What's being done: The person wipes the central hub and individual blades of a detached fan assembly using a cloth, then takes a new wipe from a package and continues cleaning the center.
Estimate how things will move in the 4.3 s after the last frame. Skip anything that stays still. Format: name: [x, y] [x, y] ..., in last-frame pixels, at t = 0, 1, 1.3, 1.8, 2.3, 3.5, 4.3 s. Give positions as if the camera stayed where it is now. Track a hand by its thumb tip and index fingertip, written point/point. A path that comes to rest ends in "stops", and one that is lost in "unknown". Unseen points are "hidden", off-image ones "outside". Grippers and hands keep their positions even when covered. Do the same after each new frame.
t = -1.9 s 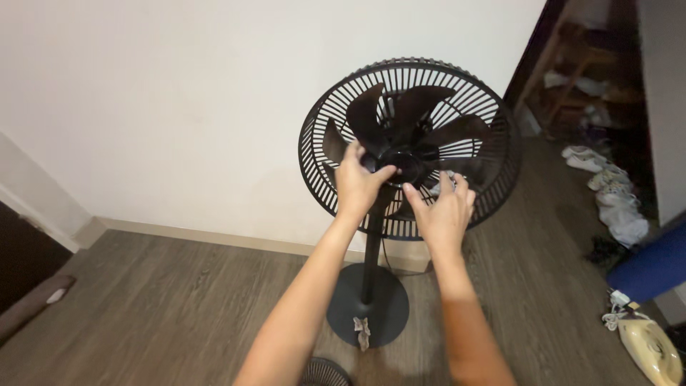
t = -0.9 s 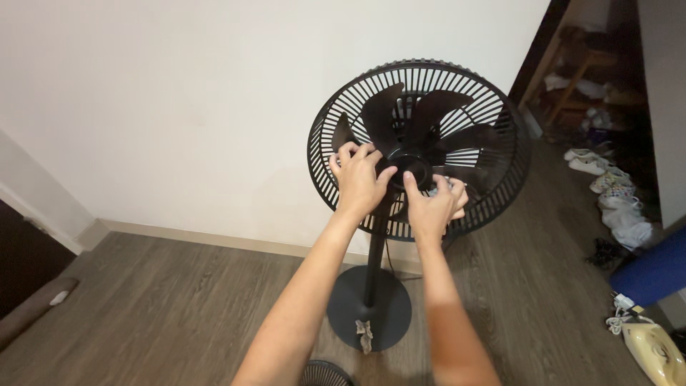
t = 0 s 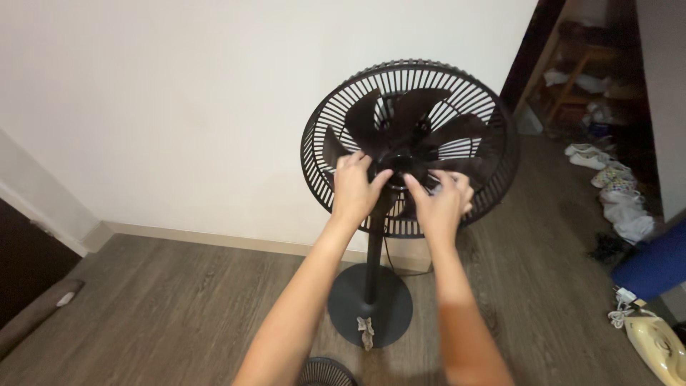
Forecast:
black fan blade assembly: [399, 164] [414, 159] [421, 169] [406, 249] [353, 289] [354, 316] outside
crumpled white wipe: [435, 179] [443, 162] [455, 171] [447, 238] hidden [390, 337] outside
left hand: [389, 172]/[371, 157] [424, 95]/[426, 59] [423, 105]/[433, 68] [448, 118]/[427, 47] [323, 285]/[306, 269] [371, 325]/[330, 306] outside
right hand: [408, 181]/[430, 175] [396, 173]/[406, 151] [392, 192]/[411, 158] [397, 279]/[405, 224] [376, 304]/[389, 267] [393, 338]/[384, 329] [358, 369]/[343, 360]

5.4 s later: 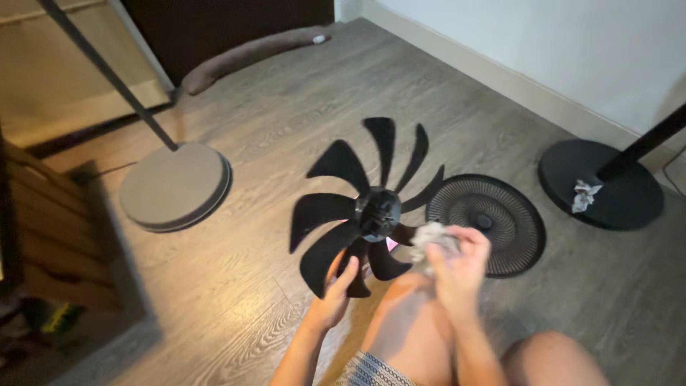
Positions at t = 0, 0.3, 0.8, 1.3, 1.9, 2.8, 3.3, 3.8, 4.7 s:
black fan blade assembly: [377, 214] [391, 217] [388, 222] [382, 222] [398, 218] [386, 218] [407, 227] [413, 226] [413, 224]
crumpled white wipe: [431, 242] [410, 223] [400, 238] [437, 248] [391, 238] [425, 240] [405, 251] [407, 243] [412, 246]
left hand: [354, 262]/[359, 243] [366, 266]/[375, 259] [364, 271]/[368, 256] [355, 265]/[364, 249] [367, 265]/[377, 252] [366, 257]/[376, 234] [373, 268]/[385, 251] [379, 267]/[391, 250] [385, 269]/[390, 259]
right hand: [440, 249]/[459, 233] [410, 241]/[411, 229] [393, 260]/[397, 246] [453, 253]/[446, 242] [393, 251]/[397, 239] [423, 254]/[418, 243] [405, 269]/[401, 248] [400, 254]/[407, 243] [405, 252]/[398, 245]

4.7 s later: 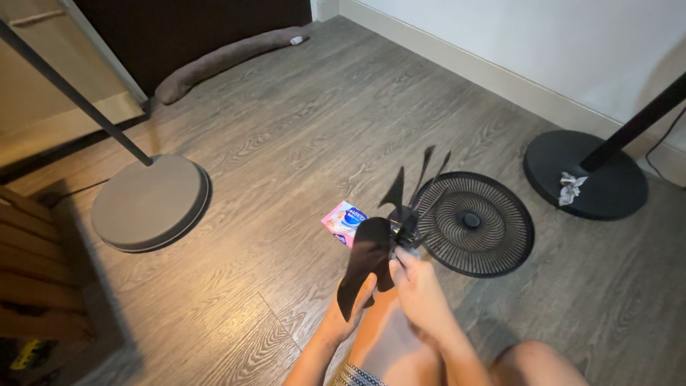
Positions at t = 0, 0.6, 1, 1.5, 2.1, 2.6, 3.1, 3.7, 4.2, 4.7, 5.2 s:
black fan blade assembly: [399, 231] [361, 224] [378, 230] [400, 219] [391, 221] [396, 223] [400, 233] [375, 233] [403, 245] [412, 246] [413, 245]
crumpled white wipe: [399, 253] [439, 258] [377, 273] [389, 239] [401, 249] [401, 246] [403, 250] [469, 268] [384, 273] [396, 267] [415, 276]
left hand: [373, 279]/[378, 268] [345, 268]/[358, 239] [354, 274]/[367, 252] [376, 279]/[381, 261] [328, 254]/[350, 236] [374, 269]/[378, 248] [382, 273]/[380, 261] [369, 275]/[373, 250] [390, 292]/[395, 271] [398, 293]/[403, 282] [402, 291]/[403, 279]
right hand: [391, 260]/[385, 253] [457, 260]/[445, 245] [398, 278]/[404, 266] [370, 261]/[389, 243] [395, 272]/[389, 254] [401, 270]/[394, 247] [395, 264]/[393, 260] [481, 268]/[472, 252] [391, 277]/[394, 263] [393, 279]/[398, 266] [396, 285]/[404, 265]

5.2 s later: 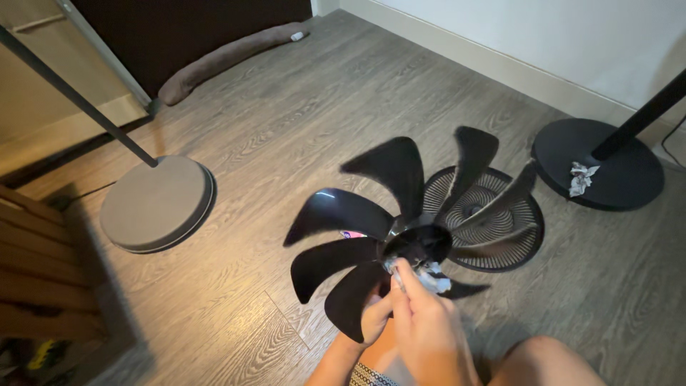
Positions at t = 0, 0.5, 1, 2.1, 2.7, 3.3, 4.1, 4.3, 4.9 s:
black fan blade assembly: [416, 244] [417, 243] [400, 230] [396, 230] [394, 227] [402, 235] [365, 223] [360, 224] [395, 223]
crumpled white wipe: [418, 277] [422, 273] [406, 258] [436, 251] [392, 278] [387, 267] [405, 284] [428, 283] [391, 232]
left hand: [405, 292]/[406, 279] [405, 297]/[414, 292] [395, 282]/[398, 267] [381, 275]/[384, 259] [386, 287]/[383, 257] [387, 281]/[387, 272] [363, 264]/[367, 244] [360, 265]/[359, 234] [386, 276]/[387, 260]
right hand: [399, 286]/[406, 265] [391, 283]/[395, 257] [378, 271]/[376, 250] [392, 275]/[395, 254] [379, 299]/[397, 287] [391, 283]/[385, 262] [410, 286]/[415, 272] [432, 277]/[439, 264] [391, 258]/[390, 238]

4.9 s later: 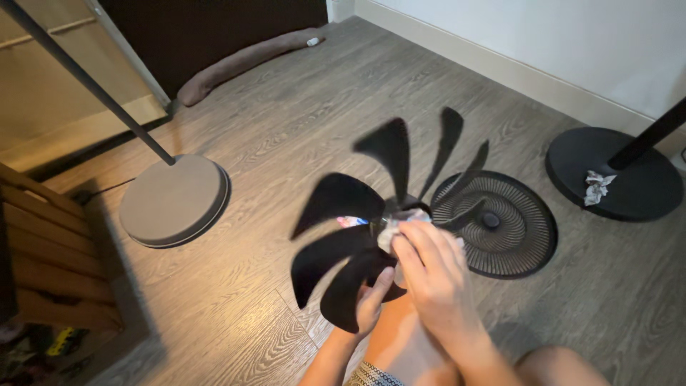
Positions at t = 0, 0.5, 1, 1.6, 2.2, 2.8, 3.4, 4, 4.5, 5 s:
black fan blade assembly: [402, 223] [389, 224] [400, 225] [409, 230] [411, 242] [370, 244] [393, 283] [407, 289] [408, 294] [394, 292]
crumpled white wipe: [401, 232] [457, 214] [435, 228] [460, 228] [418, 249] [423, 253] [412, 303] [410, 291] [423, 287] [462, 291]
left hand: [392, 276]/[393, 260] [382, 269]/[383, 247] [391, 270]/[389, 245] [396, 275]/[393, 269] [387, 284]/[383, 278] [366, 286]/[371, 271] [383, 323]/[384, 311] [385, 331]/[384, 318] [372, 331]/[374, 317] [361, 325]/[373, 311]
right hand: [400, 257]/[400, 237] [467, 225]/[471, 206] [443, 222]/[439, 209] [467, 232]/[473, 221] [436, 259]/[417, 241] [411, 260]/[417, 250] [427, 294]/[424, 289] [404, 315]/[413, 277] [432, 294]/[424, 275] [470, 307]/[476, 283]

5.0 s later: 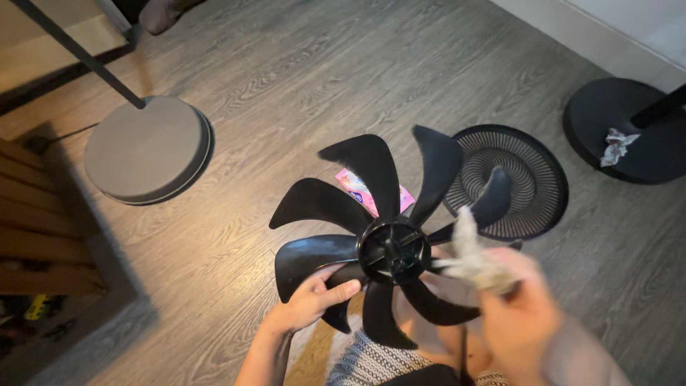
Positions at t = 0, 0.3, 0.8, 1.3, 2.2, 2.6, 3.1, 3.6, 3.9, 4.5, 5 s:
black fan blade assembly: [393, 251] [410, 251] [399, 228] [414, 228] [399, 215] [403, 216] [383, 218] [389, 216] [379, 197] [373, 190] [367, 219]
crumpled white wipe: [472, 257] [418, 268] [472, 271] [405, 275] [452, 257] [395, 266] [459, 246] [383, 227] [389, 222] [401, 217] [369, 242]
left hand: [356, 284]/[369, 268] [364, 292]/[365, 268] [368, 272]/[364, 254] [387, 276]/[382, 272] [369, 259]/[367, 252] [374, 263]/[373, 255] [362, 263]/[372, 242] [368, 267]/[372, 242] [372, 250]/[372, 238] [348, 238]/[345, 197] [339, 238]/[368, 224]
right hand: [479, 275]/[490, 250] [422, 280]/[425, 251] [469, 275]/[484, 253] [422, 281]/[409, 255] [455, 259]/[453, 241] [402, 281]/[399, 252] [442, 251]/[443, 230] [399, 234]/[390, 208] [406, 229]/[409, 210] [392, 234]/[402, 211] [377, 267]/[359, 242]

